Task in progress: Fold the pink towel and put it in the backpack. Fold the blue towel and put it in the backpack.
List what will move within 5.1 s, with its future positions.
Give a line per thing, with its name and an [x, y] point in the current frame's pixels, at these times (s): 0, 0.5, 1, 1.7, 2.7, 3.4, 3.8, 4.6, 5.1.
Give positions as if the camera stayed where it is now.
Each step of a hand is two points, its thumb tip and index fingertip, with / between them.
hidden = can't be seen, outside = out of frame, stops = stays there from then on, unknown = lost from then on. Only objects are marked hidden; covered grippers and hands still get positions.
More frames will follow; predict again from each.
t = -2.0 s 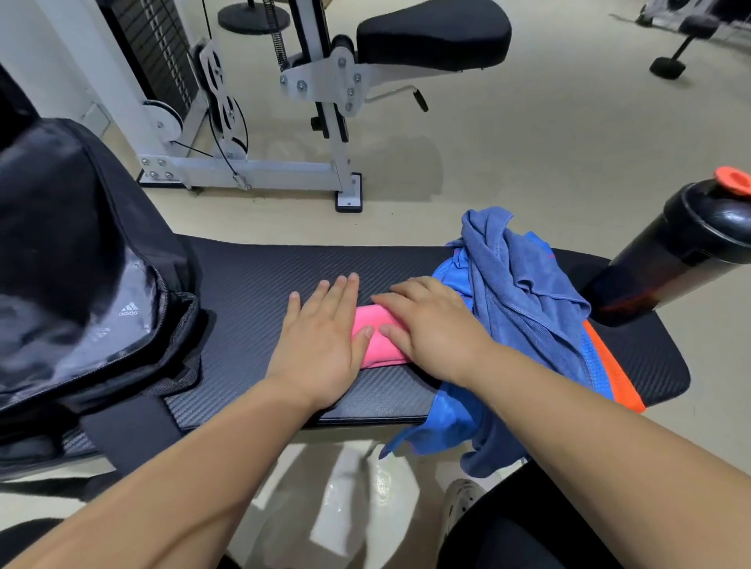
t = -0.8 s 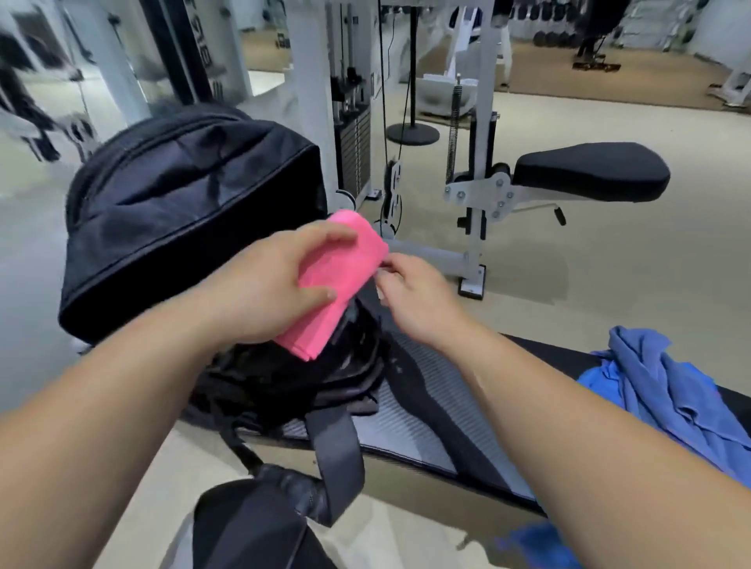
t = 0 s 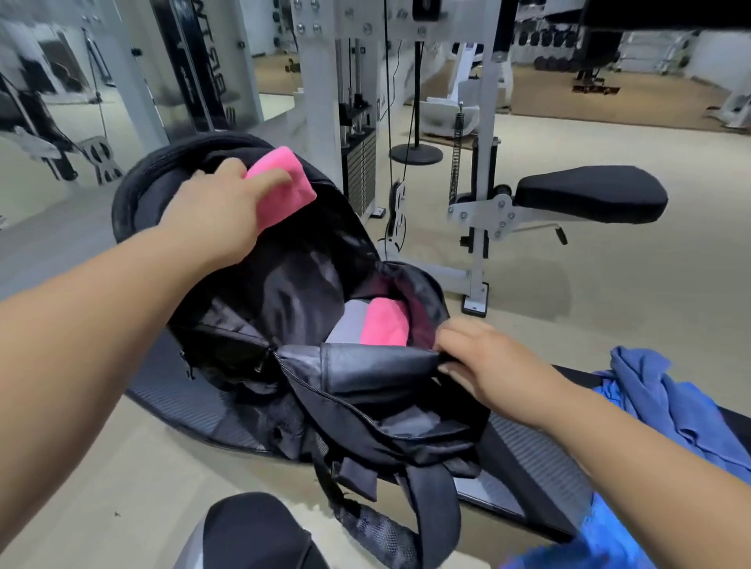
pink towel: [279, 190] [369, 289] [357, 319] [359, 334] hidden hidden hidden hidden hidden
black backpack: [311, 323] [347, 332] [350, 326] [337, 320] [348, 327] [273, 295] [287, 300] [510, 421] [510, 421]
blue microfiber towel: [675, 411] [675, 411] [675, 411] [675, 411] [675, 411] [675, 411] [675, 411] outside outside
left hand: [248, 221]/[283, 178] [361, 292]/[388, 256] [360, 325]/[364, 290] [345, 342]/[368, 302] [449, 345]/[463, 297] [311, 342]/[351, 294] [388, 357]/[403, 301] [668, 524]/[657, 466] [722, 494]/[712, 486]
right hand: [439, 363]/[445, 359] [447, 372]/[446, 365] [451, 379]/[452, 372] [451, 384]/[451, 374] [420, 405]/[473, 314] [324, 368]/[368, 281] [376, 353]/[393, 299] [715, 494]/[717, 483] [730, 493]/[724, 496]

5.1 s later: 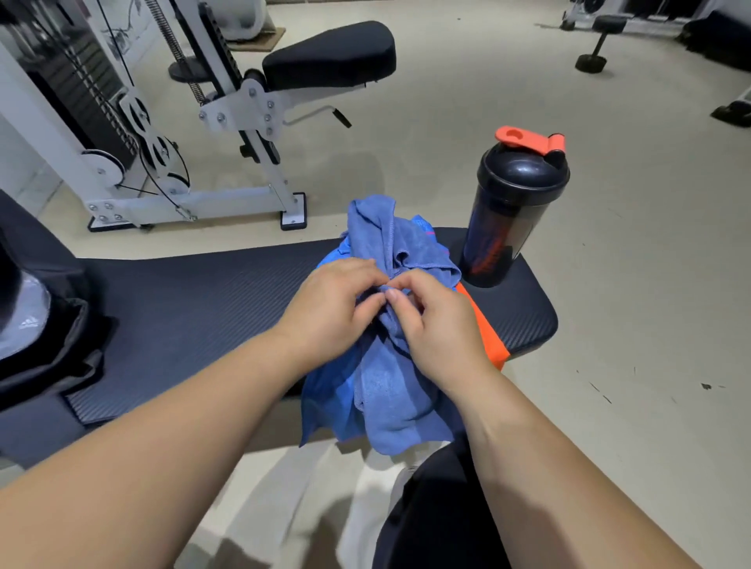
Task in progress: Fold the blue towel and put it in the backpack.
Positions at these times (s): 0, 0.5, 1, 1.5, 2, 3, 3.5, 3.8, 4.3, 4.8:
blue microfiber towel: [391, 328] [313, 480] hidden [230, 359] [268, 296] [237, 310] [145, 336] [142, 333] [89, 332] [123, 341]
left hand: [384, 294]/[388, 291] [286, 244]/[278, 247] [157, 336]/[106, 356] [217, 264]/[207, 284] [246, 221]/[237, 229] [258, 332]/[256, 287] [172, 376]/[144, 365] [151, 366]/[117, 368] [184, 357]/[168, 341] [177, 392]/[181, 354]
right hand: [389, 291]/[387, 295] [403, 325]/[411, 332] [429, 298]/[434, 311] [395, 242]/[395, 253] [386, 207]/[386, 213] [322, 306]/[345, 257] [219, 342]/[224, 290] [220, 355]/[221, 307] [205, 345]/[188, 325] [261, 298]/[257, 295]

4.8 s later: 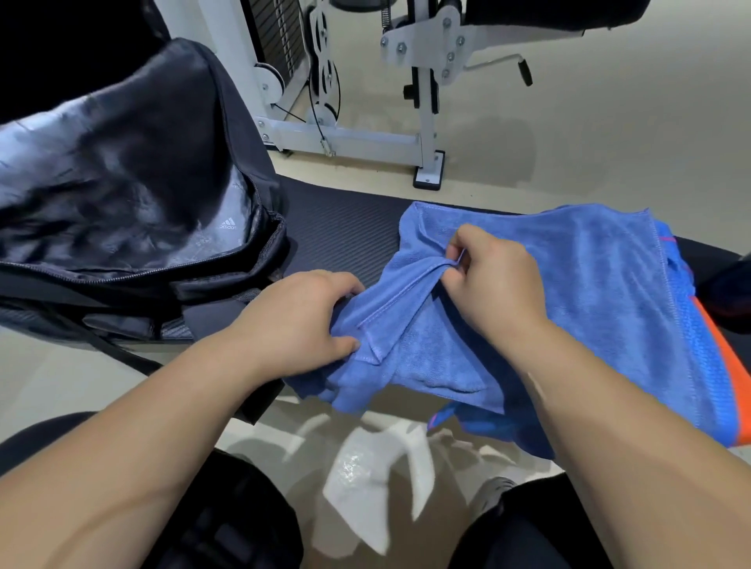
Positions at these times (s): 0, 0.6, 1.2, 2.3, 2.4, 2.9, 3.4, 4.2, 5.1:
blue microfiber towel: [516, 317] [519, 314] [466, 303] [474, 303] [472, 299] [482, 287] [513, 304] [492, 316] [415, 295]
left hand: [358, 342]/[365, 302] [366, 273]/[350, 266] [279, 280]/[291, 266] [419, 321]/[424, 287] [460, 343]/[465, 311] [507, 366]/[527, 337] [631, 429]/[615, 391] [409, 332]/[394, 303] [293, 305]/[297, 309]
right hand: [455, 265]/[455, 261] [376, 312]/[382, 285] [437, 156]/[435, 155] [441, 148]/[449, 121] [477, 170]/[493, 136] [530, 216]/[525, 164] [620, 238]/[607, 228] [570, 238]/[595, 215] [311, 220]/[338, 200]

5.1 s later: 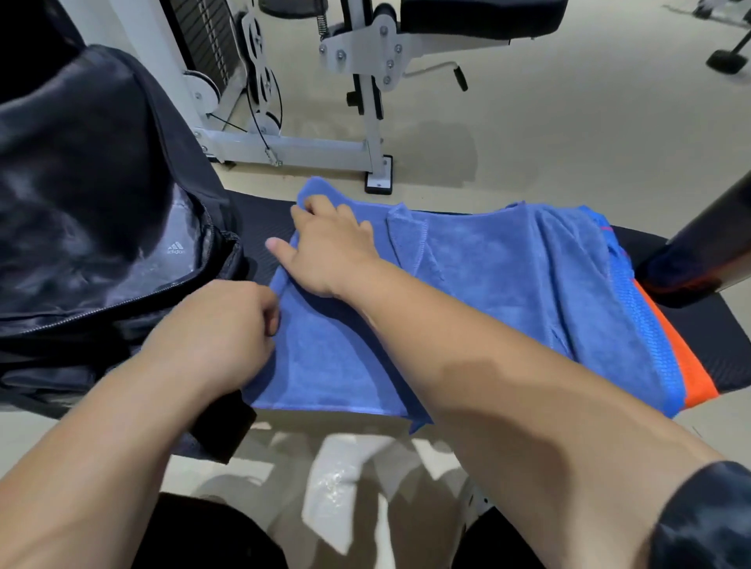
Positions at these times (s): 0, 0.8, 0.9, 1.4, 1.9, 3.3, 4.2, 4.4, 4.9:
blue microfiber towel: [387, 305] [376, 308] [376, 305] [376, 309] [382, 311] [426, 304] [399, 326] [400, 336] [404, 356]
left hand: [261, 330]/[266, 334] [477, 376]/[429, 375] [492, 394]/[441, 384] [448, 421]/[434, 394] [442, 400]/[434, 394] [472, 318]/[441, 334] [395, 334]/[361, 269] [384, 312]/[343, 306] [343, 303]/[340, 276]
right hand: [270, 238]/[297, 214] [407, 251]/[395, 240] [395, 252]/[386, 240] [402, 243]/[399, 236] [452, 227]/[446, 223] [463, 245]/[472, 228] [417, 322]/[435, 263] [421, 315]/[433, 278] [463, 297]/[464, 281]

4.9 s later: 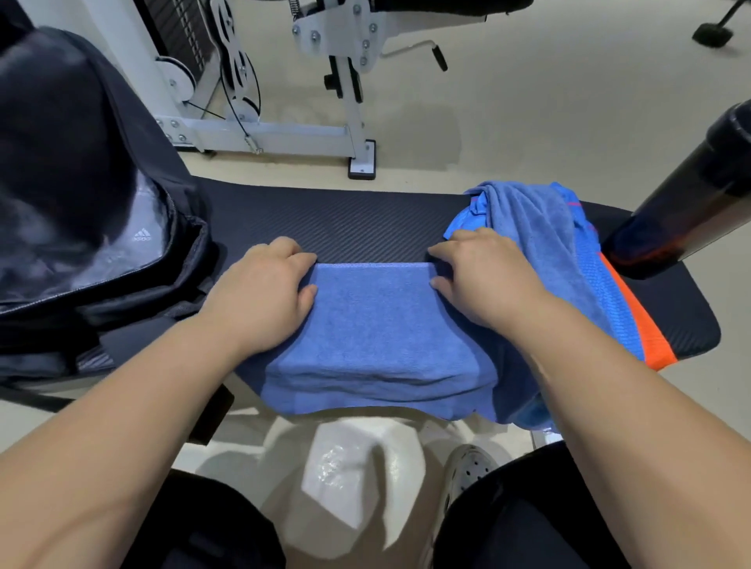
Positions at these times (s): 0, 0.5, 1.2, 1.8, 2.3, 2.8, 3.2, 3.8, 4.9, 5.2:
blue microfiber towel: [375, 334] [369, 339] [366, 306] [369, 251] [368, 275] stops
left hand: [313, 285]/[310, 258] [299, 284]/[282, 274] [249, 218]/[267, 194] [247, 184]/[254, 175] [226, 301]/[239, 301] [269, 308]/[243, 318] [323, 277]/[306, 231] [309, 277]/[284, 245] [281, 264]/[291, 228] [287, 289]/[306, 252]
right hand: [431, 275]/[433, 259] [442, 280]/[454, 269] [465, 227]/[458, 217] [480, 188]/[471, 185] [485, 310]/[479, 302] [454, 321]/[471, 318] [349, 277]/[357, 228] [363, 272]/[392, 214] [343, 283]/[369, 228] [344, 281]/[369, 228]

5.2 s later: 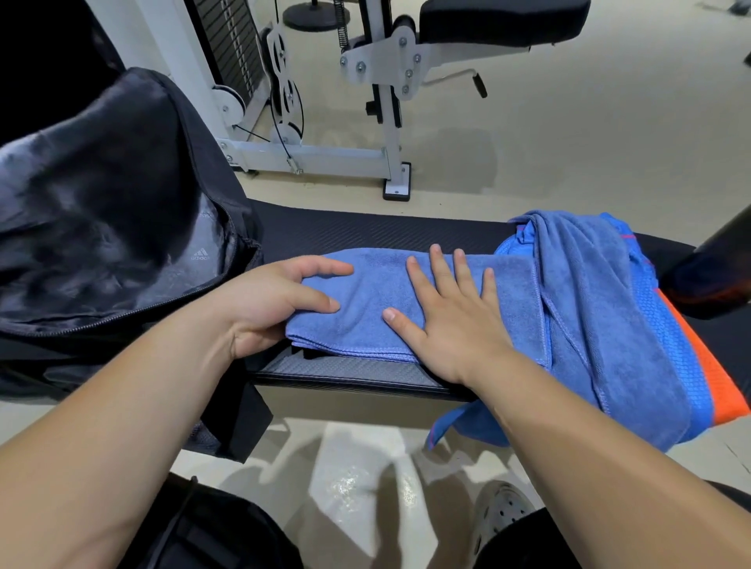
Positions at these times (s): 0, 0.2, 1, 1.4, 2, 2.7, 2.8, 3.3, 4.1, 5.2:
blue microfiber towel: [411, 305] [410, 303] [484, 310] [502, 312] [482, 302] [474, 309] [469, 310] [407, 314] [416, 346] [427, 299]
left hand: [334, 314]/[353, 277] [329, 304]/[332, 245] [513, 294]/[516, 237] [506, 286]/[517, 259] [539, 339]/[487, 260] [445, 335]/[445, 290] [432, 329]/[441, 287] [394, 295]/[380, 243] [400, 335]/[382, 302] [419, 300]/[402, 256]
right hand: [389, 308]/[414, 254] [387, 309]/[413, 255] [532, 298]/[523, 291] [519, 294]/[510, 274] [513, 281]/[507, 246] [484, 296]/[476, 262] [481, 294]/[474, 263] [432, 331]/[468, 340] [437, 328]/[448, 303] [426, 365]/[416, 299]

